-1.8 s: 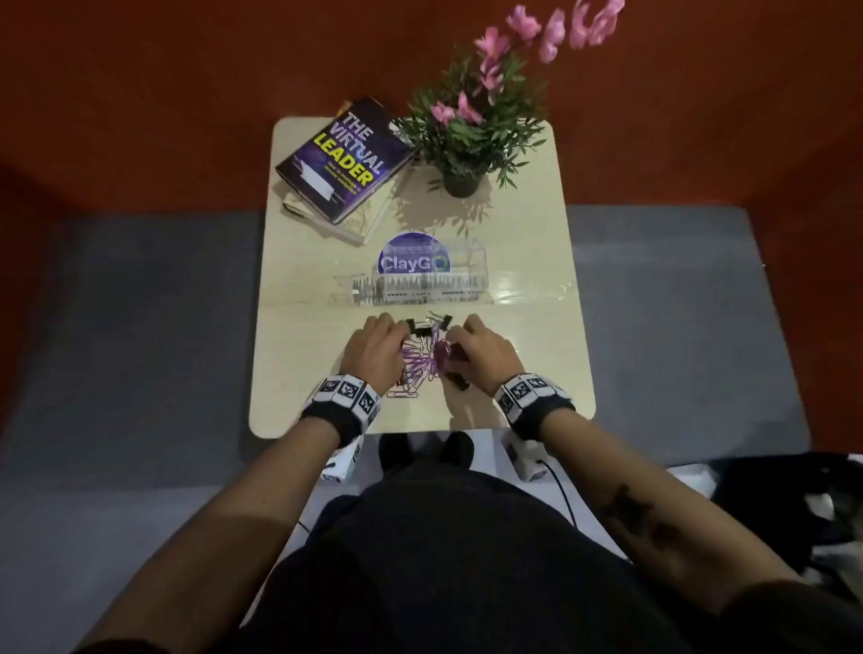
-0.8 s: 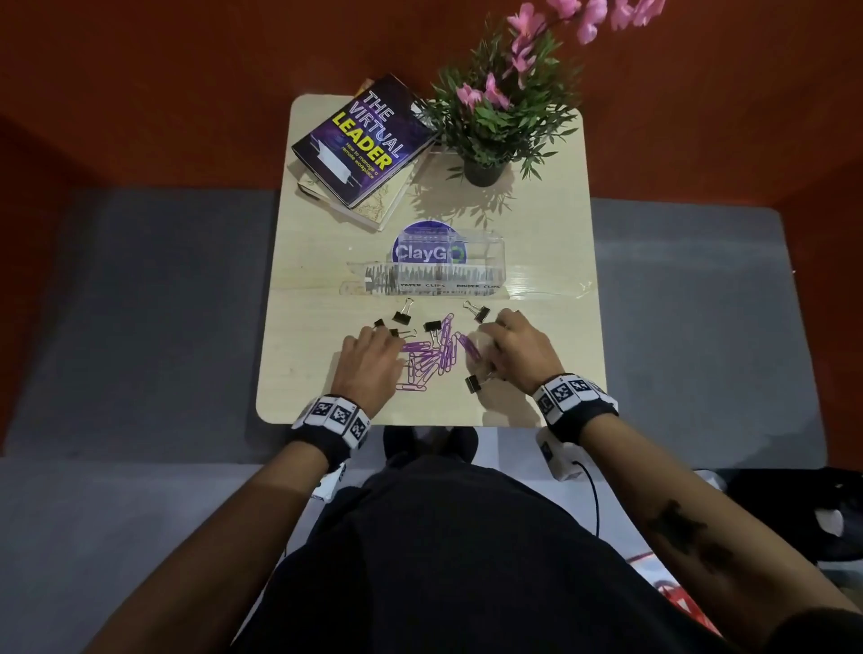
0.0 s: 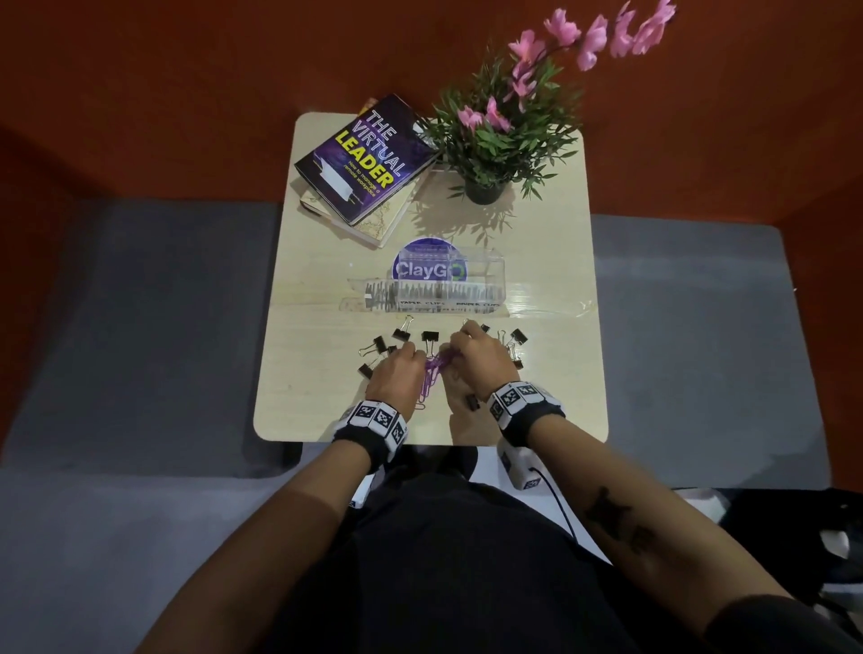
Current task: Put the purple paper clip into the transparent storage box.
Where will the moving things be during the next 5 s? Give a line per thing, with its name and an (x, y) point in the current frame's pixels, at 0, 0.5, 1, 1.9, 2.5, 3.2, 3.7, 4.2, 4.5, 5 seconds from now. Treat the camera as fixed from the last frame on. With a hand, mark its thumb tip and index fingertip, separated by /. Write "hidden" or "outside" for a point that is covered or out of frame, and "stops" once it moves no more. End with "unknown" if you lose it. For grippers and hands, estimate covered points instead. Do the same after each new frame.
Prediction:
bunch of purple paper clips: (423, 363) (421, 283) (424, 287) (424, 287) (424, 287) (424, 287) hidden hidden hidden hidden
bunch of purple paper clips: (442, 359) (471, 340) (435, 273) hidden hidden hidden hidden hidden hidden hidden
bunch of purple paper clips: hidden hidden hidden (431, 368) (437, 360) (439, 358) (459, 339) (432, 281) hidden hidden
left hand: (411, 373)/(416, 366) (426, 287)/(423, 284) (396, 297)/(399, 293) (400, 390)/(399, 387) (429, 396)/(415, 370) (413, 368)/(410, 367) (423, 275)/(417, 280) (395, 316)/(398, 318) (408, 402)/(410, 375) (417, 393)/(417, 380)
right hand: (460, 362)/(458, 354) (476, 347)/(475, 346) (435, 278)/(439, 277) (452, 382)/(430, 368) (465, 381)/(446, 341) (455, 368)/(455, 358) (468, 340)/(474, 350) (439, 287)/(444, 293) (465, 354)/(464, 341) (458, 377)/(451, 364)

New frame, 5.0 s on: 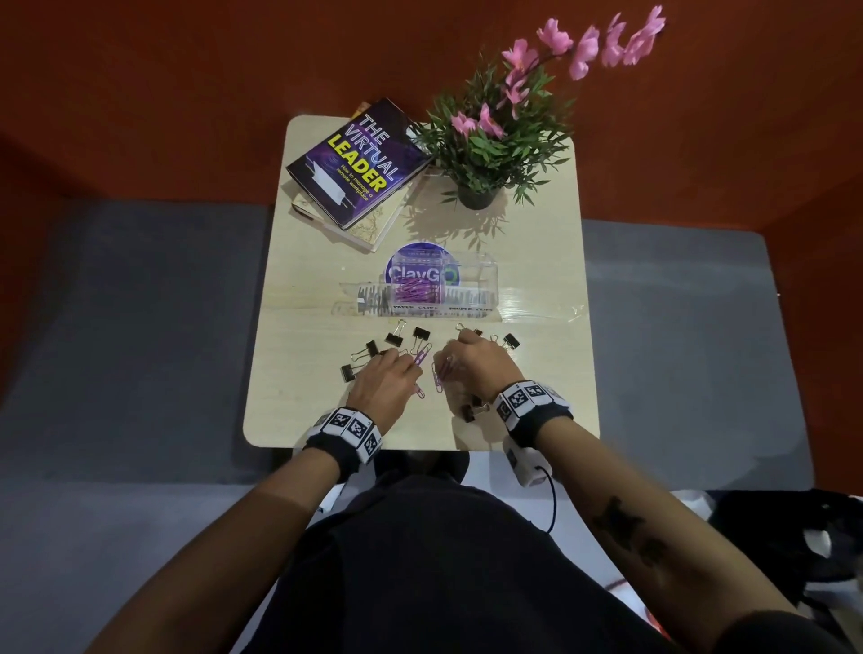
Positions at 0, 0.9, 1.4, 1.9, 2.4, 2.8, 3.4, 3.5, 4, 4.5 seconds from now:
bunch of purple paper clips: (438, 373) (440, 362) (425, 287) hidden hidden hidden hidden hidden hidden hidden
purple paper clip: hidden hidden hidden (401, 381) (401, 381) (418, 384) hidden hidden hidden hidden
purple paper clip: hidden hidden (449, 340) (449, 340) (449, 340) (449, 340) (444, 358) (445, 357) (453, 360) hidden
left hand: (409, 398)/(410, 385) (421, 369)/(422, 365) (416, 369)/(420, 368) (413, 288)/(416, 287) (416, 330)/(416, 336) (407, 384)/(409, 384) (421, 356)/(428, 357) (427, 354)/(431, 352) (432, 358)/(436, 362) (430, 278)/(429, 271)
right hand: (451, 382)/(443, 368) (447, 370)/(450, 368) (439, 289)/(431, 291) (478, 324)/(477, 327) (560, 506)/(560, 512) (538, 508)/(534, 502) (537, 509)/(529, 499) (536, 509)/(528, 500) (534, 510)/(528, 500) (545, 504)/(541, 500)

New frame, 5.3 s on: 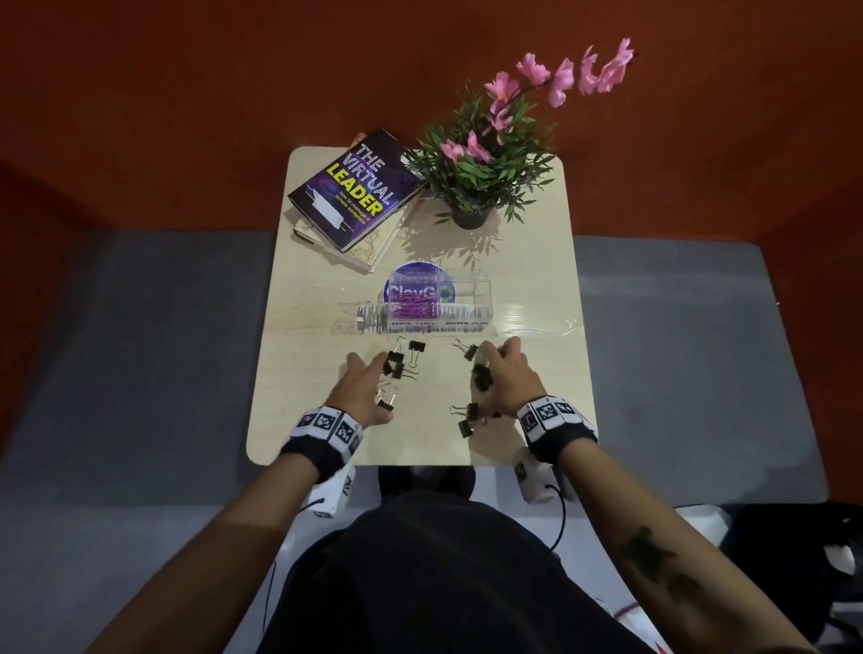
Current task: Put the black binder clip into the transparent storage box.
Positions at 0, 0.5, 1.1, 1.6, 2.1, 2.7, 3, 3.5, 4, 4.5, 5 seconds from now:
black binder clip: (469, 352) (444, 355) hidden hidden hidden hidden hidden hidden hidden hidden hidden
black binder clip: (465, 427) (465, 427) (465, 427) (465, 427) (465, 427) (465, 427) (450, 400) hidden hidden hidden hidden
left hand: (389, 421)/(385, 355) (431, 426)/(406, 352) (412, 401)/(429, 351) (409, 374)/(418, 373) (463, 317)/(465, 310) (431, 352)/(424, 342) (453, 423)/(432, 342) (435, 392)/(437, 355) (429, 374)/(433, 368) (463, 307)/(479, 313) (440, 377)/(418, 336)
right hand: (477, 401)/(483, 358) (468, 444)/(450, 355) (448, 392)/(447, 359) (461, 386)/(455, 371) (492, 360)/(495, 359) (487, 319)/(482, 314) (468, 413)/(464, 344) (448, 385)/(450, 359) (478, 369)/(478, 365) (506, 350)/(501, 345) (508, 336)/(510, 331)

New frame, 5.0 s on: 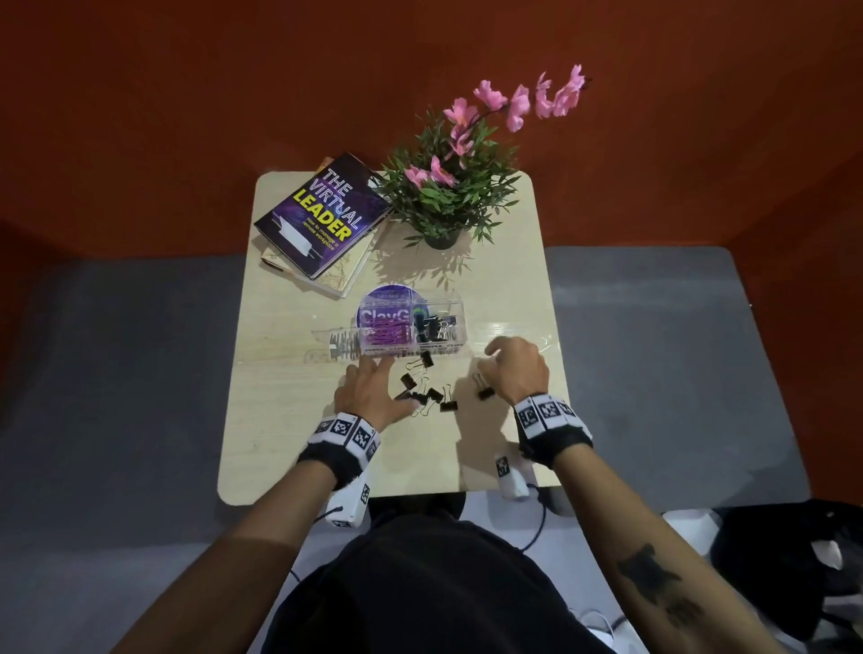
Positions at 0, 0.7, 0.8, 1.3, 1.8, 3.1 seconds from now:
bunch of black binder clips: hidden (444, 389) (447, 387) (461, 341) hidden hidden
left hand: (415, 403)/(392, 361) (420, 411)/(427, 386) (416, 412)/(419, 394) (411, 400)/(418, 399) (439, 326)/(440, 318) (419, 371)/(418, 359)
right hand: (482, 358)/(485, 353) (446, 403)/(439, 387) (448, 403)/(441, 387) (458, 354)/(454, 342) (477, 355)/(474, 347) (437, 409)/(434, 397)

